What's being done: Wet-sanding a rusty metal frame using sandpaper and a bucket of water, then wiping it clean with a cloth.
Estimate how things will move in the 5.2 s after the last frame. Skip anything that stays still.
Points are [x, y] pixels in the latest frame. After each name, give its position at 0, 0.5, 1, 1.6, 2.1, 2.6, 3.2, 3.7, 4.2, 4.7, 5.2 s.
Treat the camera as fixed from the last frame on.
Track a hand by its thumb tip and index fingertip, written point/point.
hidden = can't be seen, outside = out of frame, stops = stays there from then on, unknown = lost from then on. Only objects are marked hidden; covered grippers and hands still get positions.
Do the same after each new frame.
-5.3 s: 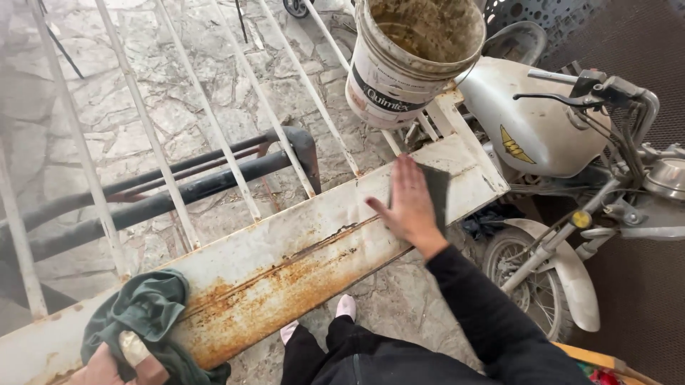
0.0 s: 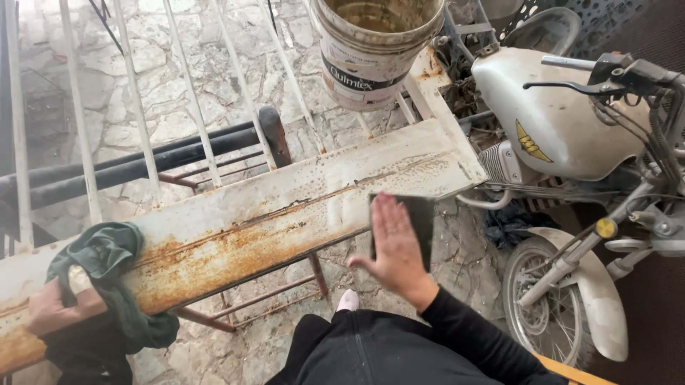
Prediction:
dark square sandpaper sheet: [402, 230] [407, 234] [400, 236] [430, 224] [356, 252] [308, 272] [372, 257] [370, 249] [382, 240] [352, 246] [354, 234]
right hand: [352, 252]/[382, 192] [363, 263]/[389, 206] [349, 249]/[378, 198] [380, 229]/[413, 188] [305, 284]/[339, 223] [264, 305]/[285, 244] [318, 282]/[337, 226] [317, 277]/[330, 223] [337, 271]/[346, 221] [327, 304]/[317, 241] [360, 290]/[321, 244]

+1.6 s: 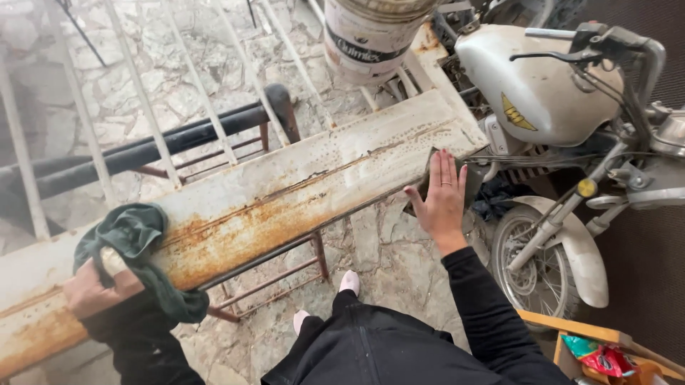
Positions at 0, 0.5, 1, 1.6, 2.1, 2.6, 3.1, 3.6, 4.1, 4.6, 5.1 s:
dark square sandpaper sheet: [443, 187] [378, 218] [331, 241] [391, 222] [390, 214] [400, 205] [371, 214] [372, 202] [406, 177] [394, 184] [325, 214]
dark green cloth: [133, 253] [135, 256] [132, 255] [135, 262] [135, 258] [131, 257] [135, 264] [135, 262] [136, 265] [146, 264] [138, 264]
left hand: [107, 255]/[120, 263] [104, 256]/[114, 258] [105, 256]/[116, 257] [115, 255]/[111, 255] [113, 252]/[110, 252] [103, 256]/[114, 260] [102, 260]/[115, 268] [101, 261]/[115, 273] [103, 262]/[116, 274] [105, 261]/[111, 264] [105, 261]/[114, 265]
right hand: [397, 195]/[424, 156] [331, 252]/[358, 192] [290, 277]/[308, 216] [341, 251]/[355, 196] [340, 246]/[349, 193] [359, 238]/[364, 190] [352, 270]/[337, 212] [380, 255]/[341, 214] [414, 231]/[371, 200] [402, 241]/[359, 204] [340, 281]/[289, 232]

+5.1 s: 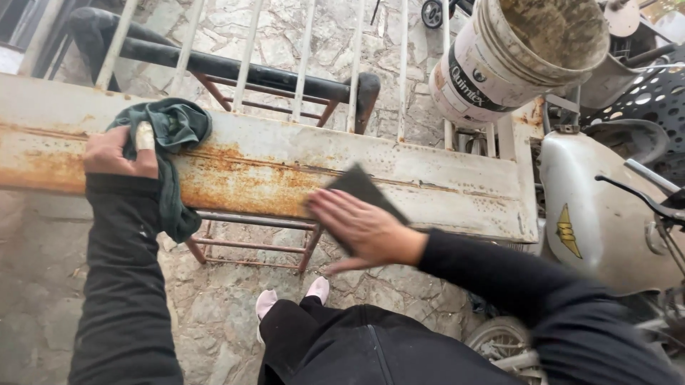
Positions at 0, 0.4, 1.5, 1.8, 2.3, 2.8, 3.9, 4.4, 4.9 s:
dark square sandpaper sheet: [356, 209] [480, 225] [403, 243] [376, 240] [339, 238] [322, 237] [307, 240] [380, 236] [329, 242]
dark green cloth: [166, 152] [167, 152] [161, 141] [156, 145] [155, 141] [159, 141] [163, 141] stops
left hand: [141, 131]/[146, 141] [140, 130]/[144, 147] [142, 129]/[147, 128] [143, 135]/[140, 127] [140, 134]/[135, 127] [141, 141]/[135, 128] [143, 143]/[136, 129] [147, 143]/[143, 128] [146, 141]/[147, 133]
right hand: [333, 278]/[313, 205] [421, 228]/[460, 188] [346, 228]/[407, 206] [318, 222]/[381, 202] [285, 229]/[355, 202] [266, 237]/[324, 197] [271, 238]/[314, 204] [337, 228]/[375, 204] [292, 248]/[335, 204]

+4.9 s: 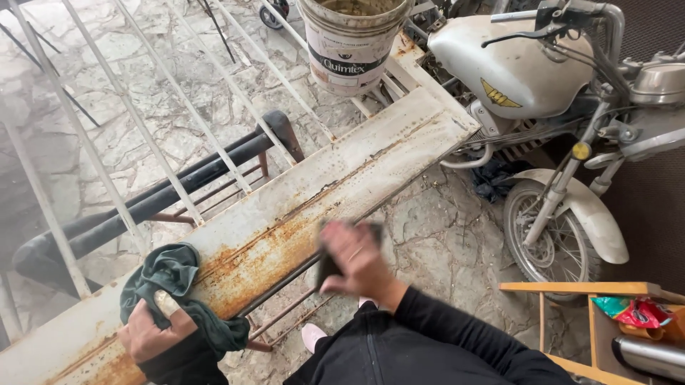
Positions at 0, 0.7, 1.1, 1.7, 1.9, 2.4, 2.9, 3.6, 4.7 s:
dark square sandpaper sheet: [349, 258] [380, 223] [321, 254] [336, 200] [388, 155] [357, 189] [269, 245] [264, 256] [256, 214]
dark green cloth: [173, 293] [173, 299] [172, 300] [177, 297] [178, 292] [176, 301] [173, 293] [163, 297] [160, 302]
right hand: [329, 285]/[330, 229] [358, 243]/[362, 199] [289, 302]/[291, 229] [305, 225]/[311, 174] [346, 166]/[371, 127] [332, 198]/[329, 164] [240, 273]/[245, 216] [228, 271]/[253, 212] [206, 240]/[231, 187]

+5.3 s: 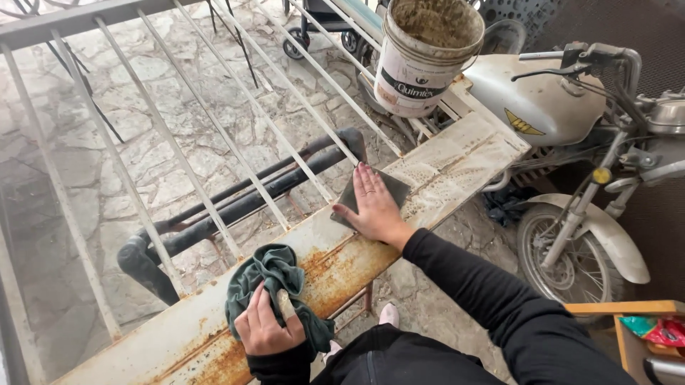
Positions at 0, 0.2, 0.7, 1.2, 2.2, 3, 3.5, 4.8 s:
dark square sandpaper sheet: [370, 199] [364, 234] [376, 235] [408, 211] [385, 262] [420, 243] [471, 197] [395, 233]
dark green cloth: [274, 292] [276, 294] [276, 294] [274, 299] [278, 294] [278, 298] [276, 291] outside
left hand: [279, 298]/[265, 287] [280, 300]/[266, 288] [281, 302]/[267, 288] [281, 309]/[264, 294] [284, 302]/[267, 289] [278, 300]/[264, 295] [274, 298]/[261, 295] outside
right hand: [328, 217]/[349, 175] [331, 251]/[344, 201] [345, 258]/[356, 202] [355, 232]/[378, 187] [350, 284]/[367, 228] [378, 269]/[394, 216] [427, 207]/[452, 171] [379, 271]/[355, 224]

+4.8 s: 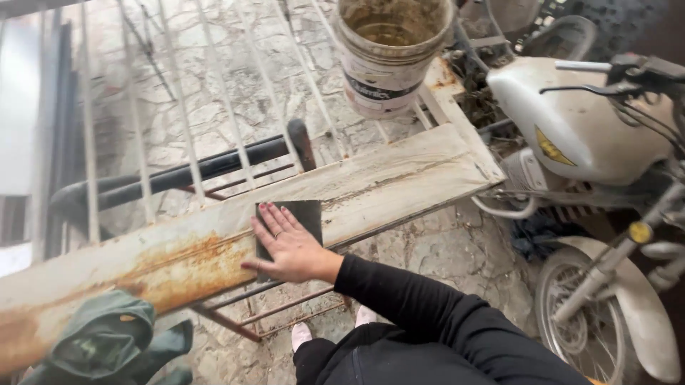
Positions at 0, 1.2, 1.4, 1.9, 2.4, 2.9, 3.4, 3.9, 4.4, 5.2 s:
dark square sandpaper sheet: [289, 237] [287, 242] [287, 242] [287, 242] [287, 242] [287, 243] [286, 251] [331, 227] [351, 214] [236, 240]
dark green cloth: [112, 342] [402, 314] [400, 280] [555, 207] [459, 166] [365, 197] [467, 163] [462, 158] [459, 156] [449, 177]
left hand: [130, 375]/[103, 349] [384, 294]/[392, 281] [428, 278]/[437, 263] [511, 278]/[510, 253] [331, 337]/[309, 303] [305, 275]/[283, 244] [302, 377]/[307, 345] [377, 266]/[331, 209] [390, 251]/[339, 198] [294, 251]/[229, 227]
right hand: [247, 270]/[253, 218] [454, 294]/[465, 267] [478, 277]/[468, 267] [622, 197]/[580, 173] [431, 166]/[432, 137] [320, 204]/[311, 184] [462, 144]/[472, 123] [460, 139]/[470, 118] [458, 140]/[469, 119] [417, 153]/[417, 134]

